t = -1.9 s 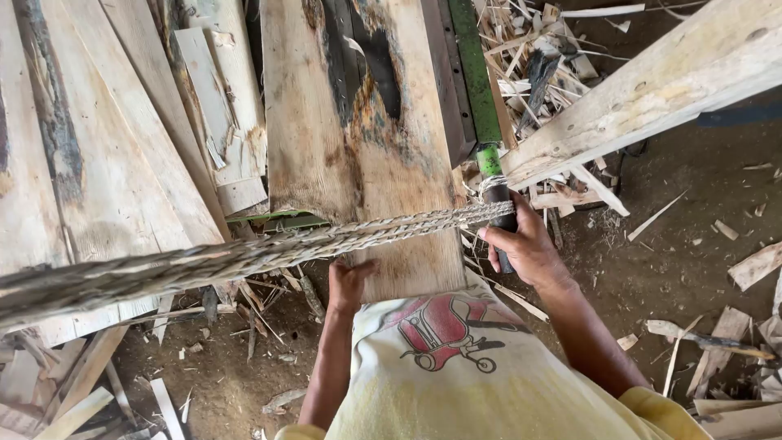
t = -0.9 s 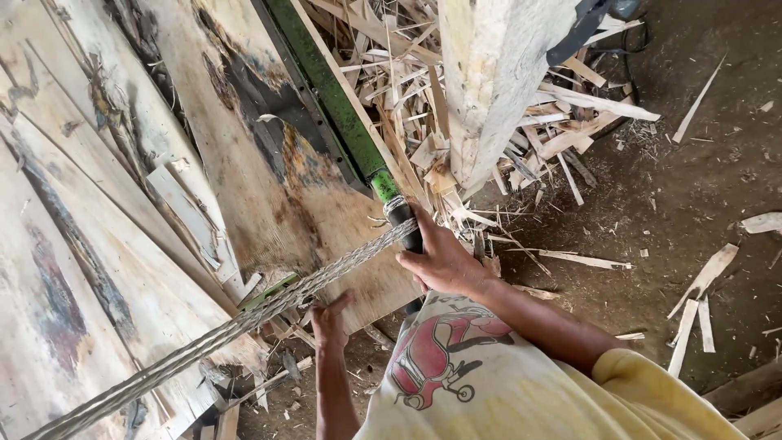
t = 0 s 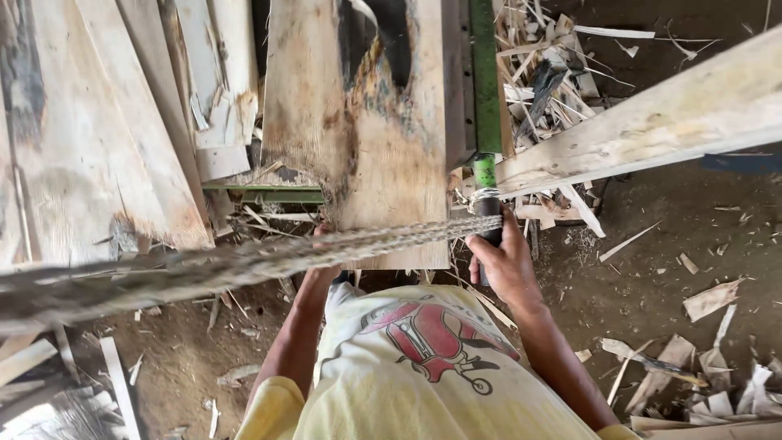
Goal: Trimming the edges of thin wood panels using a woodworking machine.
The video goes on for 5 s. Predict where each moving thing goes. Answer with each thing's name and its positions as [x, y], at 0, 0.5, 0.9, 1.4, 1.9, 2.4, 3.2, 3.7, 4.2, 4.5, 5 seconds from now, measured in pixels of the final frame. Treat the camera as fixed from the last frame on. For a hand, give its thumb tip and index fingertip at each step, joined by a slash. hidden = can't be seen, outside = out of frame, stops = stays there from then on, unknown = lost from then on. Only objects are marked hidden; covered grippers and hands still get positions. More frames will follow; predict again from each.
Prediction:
green cutter blade lever with black handle: [484, 104] [461, 99] [465, 99] [478, 93] [479, 98] [461, 116] [459, 117] [448, 120] [480, 86] stops
thin wood panel with dark knot: [364, 128] [356, 116] [363, 77] [345, 50] [361, 73] [363, 102] [362, 119] [359, 118] [374, 112] [371, 101] [363, 84]
left hand: [348, 231]/[347, 231] [350, 214]/[357, 220] [364, 164]/[360, 175] [338, 154]/[337, 159] [357, 163]/[345, 165] [367, 166]/[362, 179] [362, 164]/[363, 164] [365, 168]/[339, 159] [422, 130]/[392, 107] [433, 138]/[392, 112] [436, 143]/[392, 114]
right hand: [469, 240]/[479, 206] [456, 240]/[469, 209] [458, 236]/[475, 207] [447, 235]/[467, 203] [454, 233]/[471, 206] [457, 233]/[472, 212] [470, 221]/[485, 187] [452, 229]/[474, 196] [502, 193]/[488, 190] [489, 175]/[482, 175] [490, 160]/[491, 159]

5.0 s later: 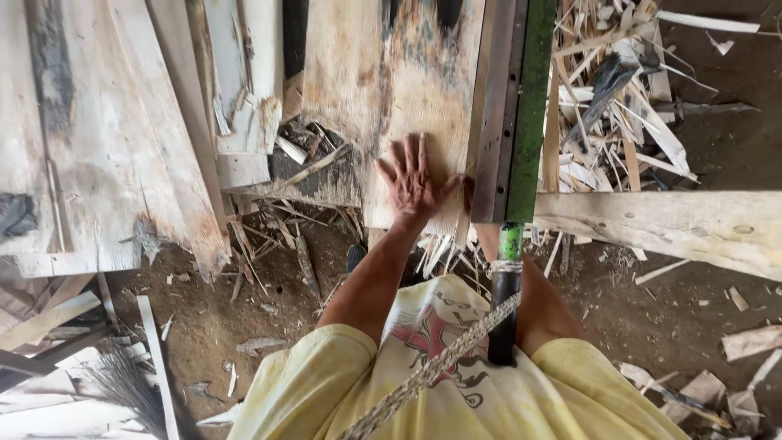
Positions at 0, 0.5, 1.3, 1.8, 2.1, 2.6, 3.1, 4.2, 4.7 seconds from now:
green cutter blade lever with black handle: [524, 147] [524, 147] [524, 147] [524, 147] [524, 147] [524, 147] [536, 134] [545, 135] [559, 130]
thin wood panel with dark knot: [393, 92] [396, 80] [386, 87] [386, 87] [399, 79] [400, 75] [397, 71] [410, 111] [415, 112]
long pale wood strip: hidden hidden [512, 143] [131, 105] [110, 85] stops
left hand: [461, 176]/[420, 131] [464, 188]/[425, 141] [549, 136]/[542, 86] [303, 175]/[287, 161] [343, 182]/[358, 181] [387, 174]/[375, 163] [381, 173]/[377, 176] [378, 244]/[380, 238] [367, 243]/[367, 245]
right hand: [517, 199]/[518, 193] [526, 210]/[533, 203] [512, 199]/[564, 148] [527, 225]/[532, 222] [472, 220]/[473, 209] [472, 224]/[472, 217] [540, 302]/[503, 290] [473, 324]/[487, 289] [476, 330]/[497, 282]

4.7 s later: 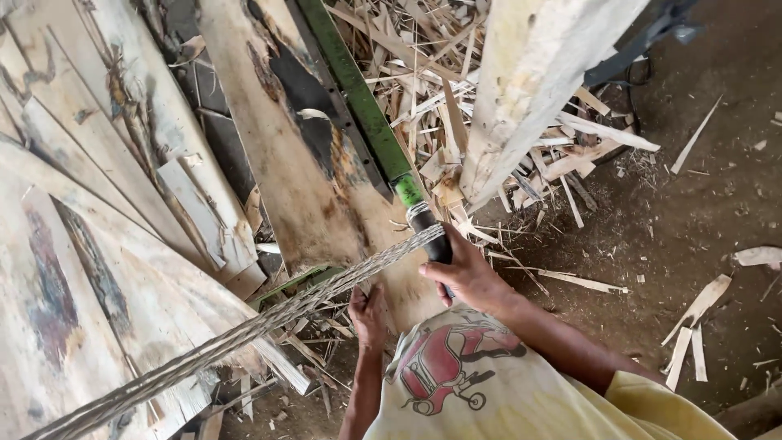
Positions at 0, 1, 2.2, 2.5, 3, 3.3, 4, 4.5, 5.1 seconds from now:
green cutter blade lever with black handle: [369, 116] [356, 139] [358, 146] [365, 149] [367, 144] [373, 135] [391, 156] [376, 141] [362, 137]
thin wood panel with dark knot: [324, 177] [348, 188] [324, 172] [321, 159] [313, 151] [312, 142] [343, 156] [319, 167] [316, 174]
left hand: [377, 287]/[380, 289] [412, 280]/[405, 266] [369, 218]/[367, 211] [367, 201]/[361, 195] [353, 202]/[347, 202] [353, 202]/[347, 202] [361, 201]/[358, 194] [350, 232]/[341, 228] [403, 226]/[361, 215]
right hand: [421, 269]/[426, 230] [427, 265]/[433, 244] [432, 255]/[439, 224] [436, 256]/[444, 229] [420, 253]/[431, 224] [423, 251]/[435, 219] [445, 258]/[459, 231] [419, 254]/[433, 221] [461, 212]/[463, 199]

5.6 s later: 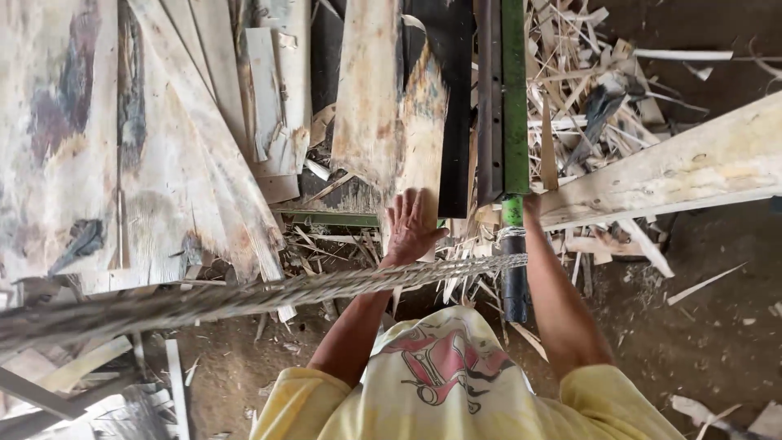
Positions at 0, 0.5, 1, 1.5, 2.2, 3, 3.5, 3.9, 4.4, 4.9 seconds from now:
green cutter blade lever with black handle: [510, 116] [510, 116] [510, 116] [510, 116] [510, 116] [510, 116] [510, 116] [510, 116] [491, 124] [486, 126]
thin wood panel with dark knot: [391, 110] [392, 108] [413, 126] [406, 120] [425, 146] [430, 140] [444, 154] [444, 146] [451, 137] [454, 128]
curved yellowish wood strip: hidden [600, 76] [332, 124] [201, 108] stops
left hand: [449, 236]/[420, 188] [422, 220]/[393, 198] [422, 219]/[402, 199] [421, 240]/[420, 234] [370, 192]/[390, 197] [400, 181]/[392, 158] [406, 189]/[410, 184] [409, 194]/[401, 175] [424, 191]/[417, 176] [437, 174]/[430, 157]
right hand: [512, 197]/[518, 200] [588, 182]/[609, 169] [431, 155]/[415, 141] [582, 213]/[576, 226] [491, 276]/[486, 256] [498, 283]/[506, 267] [502, 298]/[506, 293] [516, 297]/[527, 302] [498, 259]/[502, 235] [476, 263]/[499, 231]

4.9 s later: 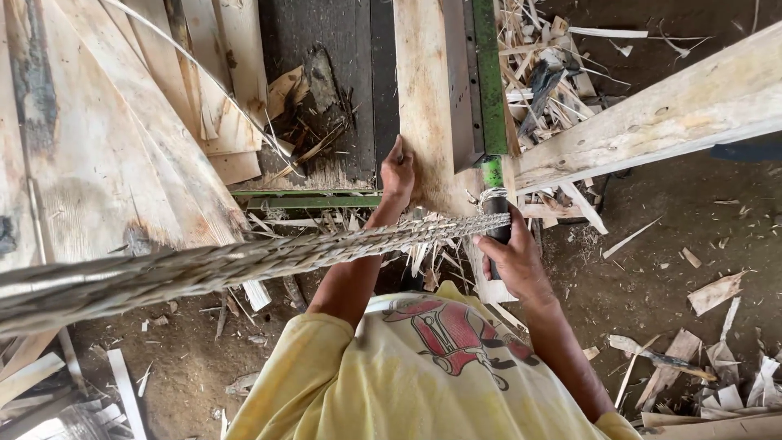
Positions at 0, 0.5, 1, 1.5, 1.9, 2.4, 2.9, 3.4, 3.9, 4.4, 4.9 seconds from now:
green cutter blade lever with black handle: [486, 95] [490, 92] [482, 92] [459, 102] [457, 106] [459, 111] [462, 124] [458, 130] [458, 123] [438, 98] [438, 98]
thin wood panel with dark knot: [425, 104] [427, 104] [427, 103] [428, 104] [428, 115] [423, 113] [429, 125] [428, 125] [401, 111] [355, 115] [316, 127]
left hand: [410, 152]/[401, 135] [415, 139]/[404, 124] [417, 136]/[406, 122] [420, 128]/[408, 117] [418, 132]/[404, 116] [418, 133]/[403, 103] [421, 134]/[407, 101] [419, 136]/[407, 104] [403, 148]/[393, 144] [331, 192]/[340, 195] [275, 255]/[277, 241]
right hand: [474, 238]/[491, 205] [479, 240]/[492, 207] [475, 238]/[487, 208] [462, 232]/[476, 209] [469, 233]/[479, 211] [461, 229]/[475, 208] [466, 233]/[479, 216] [460, 226]/[478, 209] [463, 233]/[480, 212] [382, 220]/[379, 217] [306, 172]/[327, 149]

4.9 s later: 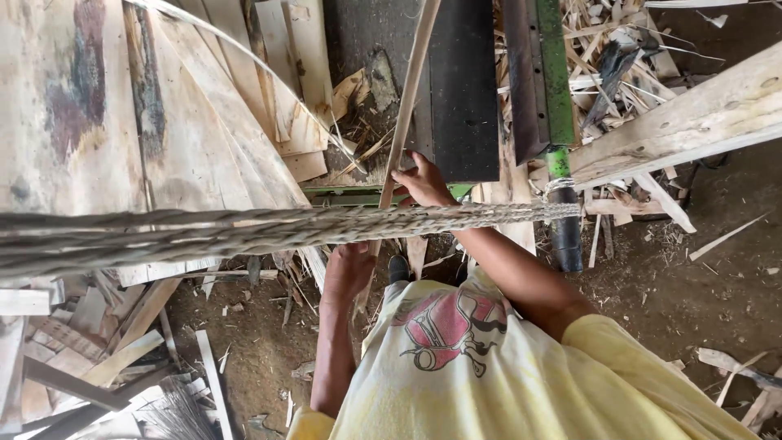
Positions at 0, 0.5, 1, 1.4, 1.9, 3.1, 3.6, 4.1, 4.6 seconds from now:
green cutter blade lever with black handle: [550, 86] [550, 86] [550, 86] [550, 86] [550, 86] [605, 84] [604, 93] [594, 93] [577, 107]
thin wood panel with dark knot: [403, 128] [358, 158] [270, 122] [439, 117] [463, 134] [510, 94] [513, 103] [512, 101] [511, 109]
left hand: [365, 252]/[365, 239] [217, 321]/[228, 315] [283, 244]/[290, 240] [450, 177]/[449, 171] [467, 230]/[460, 211] [505, 158]/[489, 118] [501, 155]/[488, 116] [496, 143]/[490, 106] [494, 143]/[490, 106]
right hand: [393, 172]/[410, 149] [403, 137]/[404, 97] [309, 124]/[320, 118] [450, 99]/[477, 68] [627, 216]/[605, 206] [578, 236]/[598, 194] [577, 237]/[590, 209] [572, 226]/[583, 205] [564, 227]/[575, 213]

